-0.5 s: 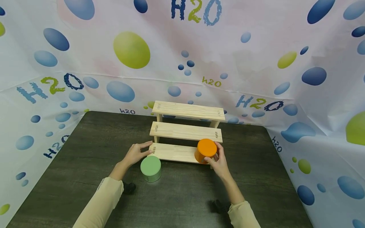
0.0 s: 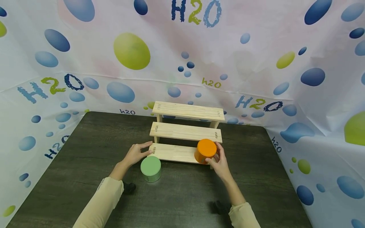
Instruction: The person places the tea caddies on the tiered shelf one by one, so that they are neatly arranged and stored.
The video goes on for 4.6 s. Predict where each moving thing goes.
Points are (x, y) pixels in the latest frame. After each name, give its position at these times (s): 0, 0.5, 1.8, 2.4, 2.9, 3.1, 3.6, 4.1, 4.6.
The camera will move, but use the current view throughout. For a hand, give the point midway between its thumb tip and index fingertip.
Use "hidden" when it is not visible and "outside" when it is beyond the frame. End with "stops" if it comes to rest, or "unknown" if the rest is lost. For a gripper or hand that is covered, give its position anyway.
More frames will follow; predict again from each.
right hand: (210, 150) (214, 152) (213, 164) (207, 170) (198, 168) (194, 167) (185, 165) (178, 168) (171, 168)

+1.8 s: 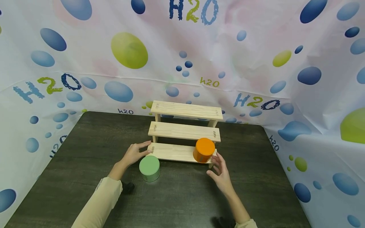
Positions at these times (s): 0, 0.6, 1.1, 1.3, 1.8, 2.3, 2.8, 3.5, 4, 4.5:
right hand: (212, 162) (207, 169) (197, 167) (193, 165) (184, 164) (177, 166) (171, 167) (163, 168) (160, 168) (155, 170)

